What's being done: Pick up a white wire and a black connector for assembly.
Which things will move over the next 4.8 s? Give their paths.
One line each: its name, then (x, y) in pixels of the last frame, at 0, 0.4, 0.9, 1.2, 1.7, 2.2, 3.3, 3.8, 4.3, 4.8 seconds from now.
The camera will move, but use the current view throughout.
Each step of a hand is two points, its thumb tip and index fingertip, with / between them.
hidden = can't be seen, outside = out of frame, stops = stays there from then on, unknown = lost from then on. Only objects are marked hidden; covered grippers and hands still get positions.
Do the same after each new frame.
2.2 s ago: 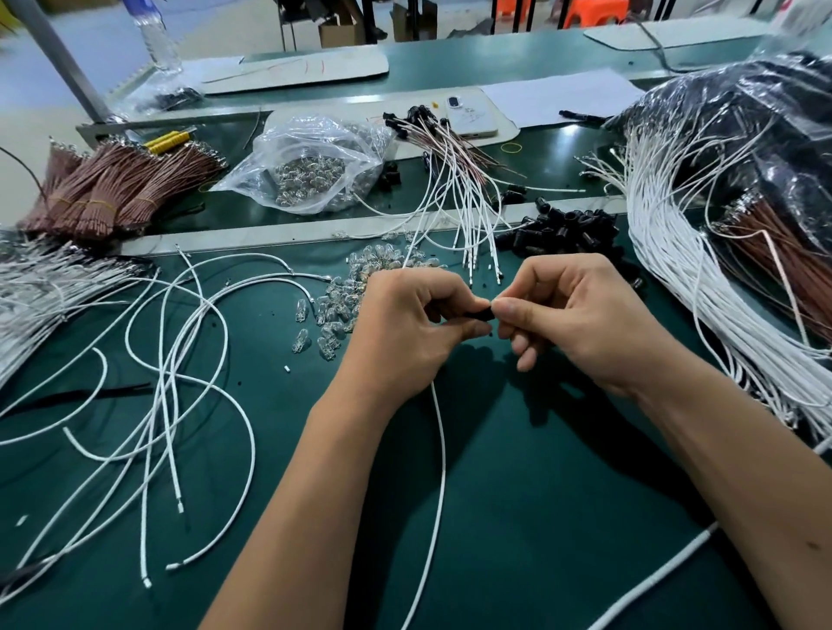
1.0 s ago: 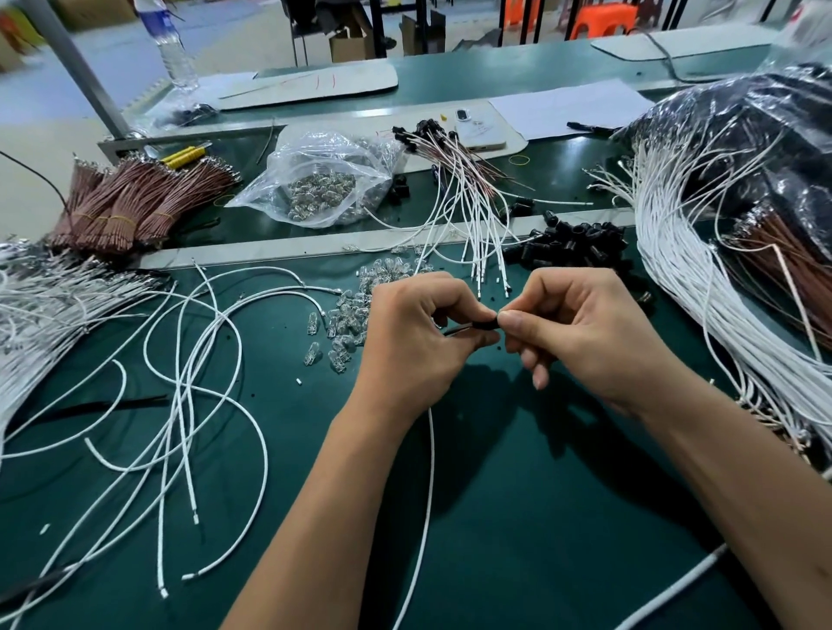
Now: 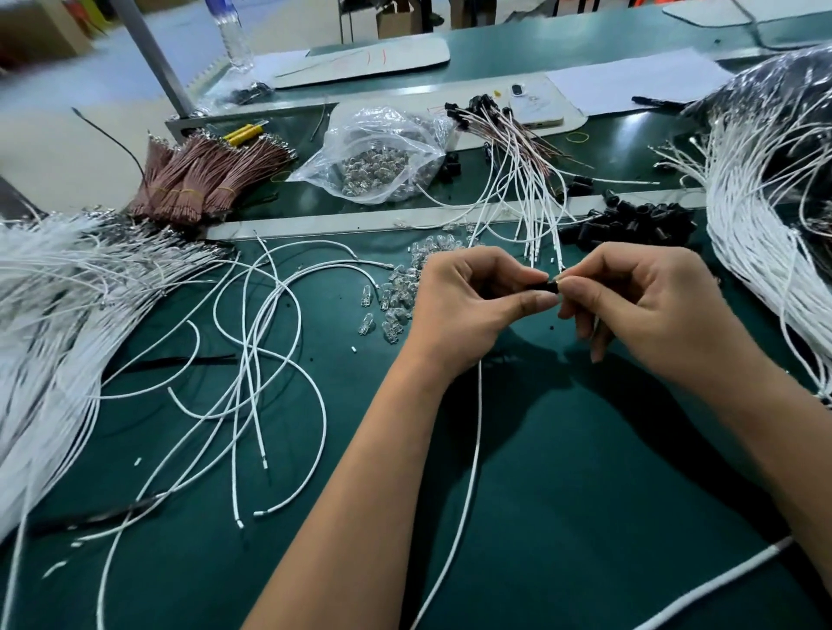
black connector with white and brown leads: (547, 286) (540, 296) (543, 282) (524, 257) (542, 258) (539, 264) (547, 276) (556, 280) (545, 277) (548, 281)
small clear bulb: hidden hidden (557, 278) (594, 233) (572, 253) (554, 264) hidden (567, 275) (563, 275) (561, 279)
left hand: (548, 304)/(537, 284) (544, 313)/(534, 295) (546, 308)/(532, 287) (533, 286)/(518, 260) (543, 287)/(534, 259) (540, 292)/(528, 269) (547, 290)/(541, 273) (552, 298)/(554, 269) (542, 296)/(542, 274) (544, 297)/(543, 276)
right hand: (561, 279)/(560, 294) (552, 294)/(561, 308) (565, 276)/(564, 282) (611, 228)/(604, 233) (601, 247)/(592, 237) (575, 261)/(568, 261) (564, 267)/(568, 280) (567, 271)/(580, 286) (585, 249)/(563, 278) (565, 270)/(572, 298)

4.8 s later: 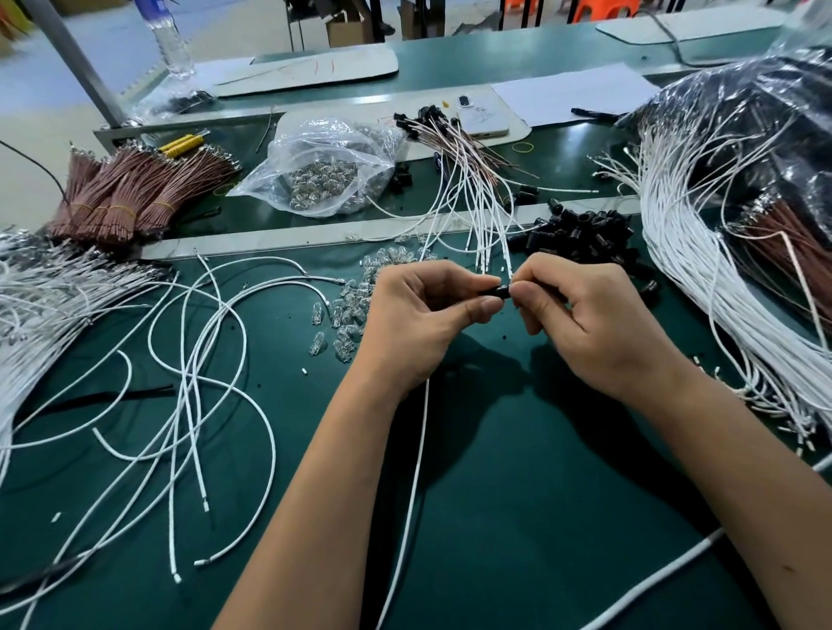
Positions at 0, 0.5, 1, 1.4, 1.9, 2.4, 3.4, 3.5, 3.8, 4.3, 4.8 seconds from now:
black connector with white and brown leads: (498, 292) (480, 288) (481, 274) (480, 282) (481, 292) (482, 296) (483, 314) (484, 317) (485, 308) (481, 304) (485, 313)
small clear bulb: (510, 290) (514, 282) (502, 268) (492, 280) (492, 289) (491, 291) (495, 309) hidden hidden hidden hidden
left hand: (495, 308)/(492, 288) (479, 307)/(477, 288) (478, 292)/(475, 268) (478, 299)/(481, 274) (474, 306)/(479, 283) (474, 312)/(482, 285) (478, 331)/(489, 307) (478, 332)/(488, 309) (483, 325)/(491, 301) (494, 320)/(488, 298) (497, 327)/(490, 308)
right hand: (513, 280)/(521, 308) (523, 274)/(531, 300) (524, 262)/(523, 275) (509, 276)/(509, 289) (503, 290)/(513, 305) (501, 290)/(509, 309) (498, 309)/(510, 329) (499, 312)/(511, 333) (498, 303)/(508, 321) (502, 298)/(507, 315) (500, 305)/(512, 326)

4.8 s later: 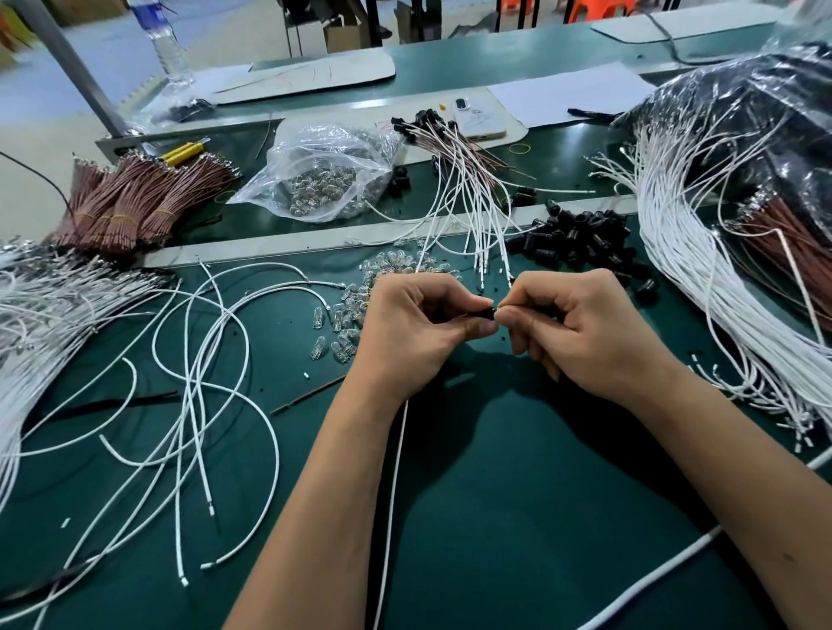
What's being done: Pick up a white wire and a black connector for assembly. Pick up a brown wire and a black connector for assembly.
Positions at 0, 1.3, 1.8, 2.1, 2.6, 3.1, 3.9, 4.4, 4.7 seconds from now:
black connector with white and brown leads: (484, 314) (451, 91) (430, 115) stops
black connector: hidden hidden hidden hidden hidden hidden hidden (447, 275) (463, 284)
brown wire: hidden hidden hidden hidden hidden outside (662, 211) (609, 211) (594, 229)
left hand: (496, 329)/(488, 310) (500, 208)/(481, 201) (688, 189)/(692, 177) (773, 286)/(757, 285) (817, 300)/(806, 294) (770, 213)/(764, 226) (558, 248)/(570, 235) (466, 284)/(459, 269) (479, 297)/(463, 267)
right hand: (498, 307)/(511, 327) (466, 139)/(467, 148) (667, 167)/(677, 183) (781, 255)/outside (815, 244)/outside outside (678, 168)/(671, 180) (545, 245)/(554, 233) (539, 243)/(550, 240)

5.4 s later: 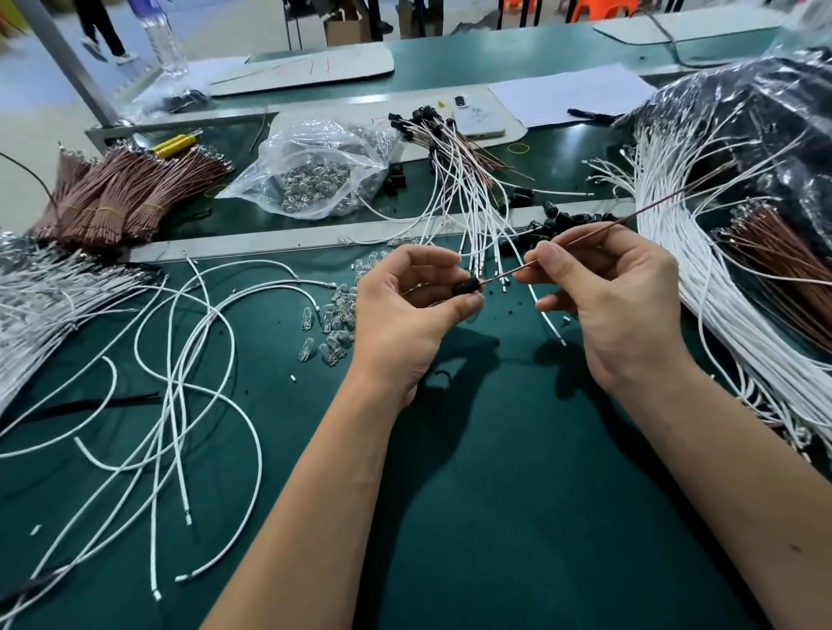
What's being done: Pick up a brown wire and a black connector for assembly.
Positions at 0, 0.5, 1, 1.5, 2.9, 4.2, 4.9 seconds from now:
black connector: (465, 286) (466, 288) (470, 288) (484, 294) (485, 281) (485, 265) (497, 268)
brown wire: (598, 231) (603, 231) (612, 236) (632, 250) (640, 252) (625, 237) (641, 235)
left hand: (484, 308)/(460, 266) (481, 308)/(458, 268) (485, 307)/(461, 272) (496, 310)/(474, 278) (488, 295)/(473, 260) (492, 275)/(469, 253) (489, 269)/(487, 266)
right hand: (536, 244)/(549, 247) (534, 249)/(548, 251) (524, 254)/(537, 258) (532, 250)/(549, 262) (517, 265)/(519, 272) (538, 248)/(534, 264) (536, 249)/(535, 258)

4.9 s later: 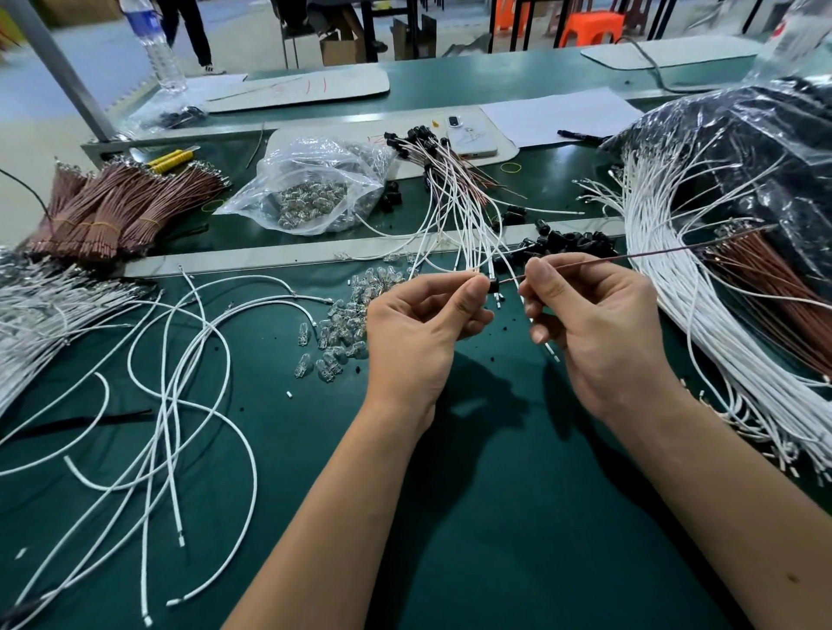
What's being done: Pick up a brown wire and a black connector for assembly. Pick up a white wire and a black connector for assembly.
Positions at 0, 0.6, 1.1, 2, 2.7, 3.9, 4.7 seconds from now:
black connector: (491, 286) (498, 294) (495, 291) (464, 269) (218, 231) hidden (496, 327)
brown wire: (630, 256) (632, 259) (628, 267) (473, 302) (317, 358) (391, 450) (442, 448)
white wire: (205, 408) (205, 408) (205, 408) (205, 408) (205, 408) (487, 193) (507, 219)
left hand: (484, 288)/(482, 284) (489, 293)/(486, 294) (491, 291)/(478, 292) (484, 286)/(468, 281) (236, 233)/(222, 235) (414, 303)/(407, 299) (499, 337)/(500, 334)
right hand: (529, 268)/(529, 276) (511, 279)/(509, 288) (503, 280)/(504, 293) (477, 299)/(481, 330) (393, 429)/(426, 440) (533, 218)/(531, 225) (553, 246)/(548, 244)

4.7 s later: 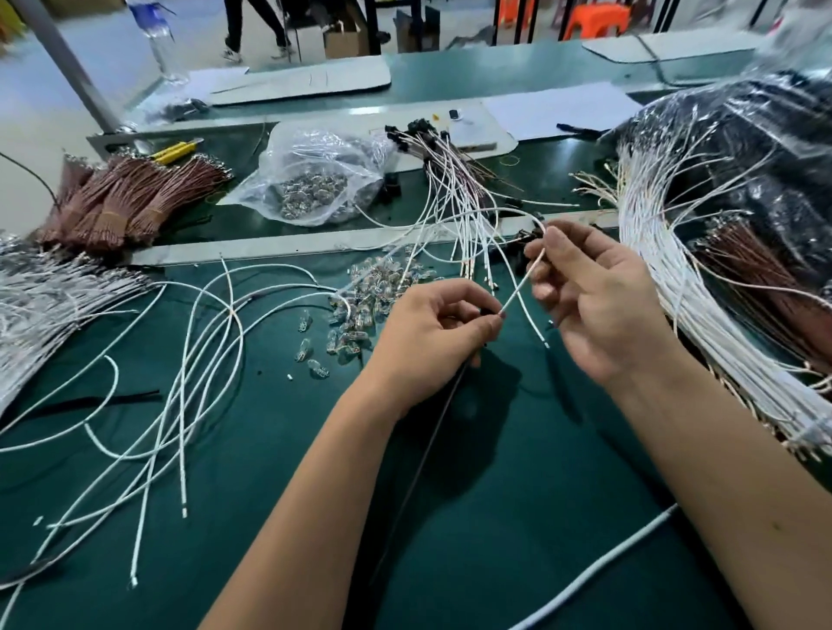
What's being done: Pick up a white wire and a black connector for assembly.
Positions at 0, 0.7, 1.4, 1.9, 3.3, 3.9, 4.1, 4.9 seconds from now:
black connector: (489, 314) (471, 286) (481, 275) (475, 272) (488, 288) (481, 279) (470, 277) (470, 284)
brown wire: (435, 429) (436, 399) (477, 400) (467, 398) (467, 383) stops
white wire: (501, 210) (473, 218) (465, 225) (456, 255) (452, 278) (451, 290) (472, 240) (618, 238)
left hand: (492, 324)/(492, 321) (501, 300)/(469, 259) (485, 304)/(473, 265) (480, 297)/(475, 274) (497, 307)/(496, 271) (490, 303)/(486, 271) (478, 300)/(474, 273) (476, 309)/(478, 276)
right hand: (544, 235)/(539, 234) (469, 316)/(468, 315) (482, 300)/(485, 316) (470, 306)/(476, 319) (485, 298)/(478, 289) (478, 301)/(483, 305) (531, 251)/(494, 268) (541, 255)/(517, 244)

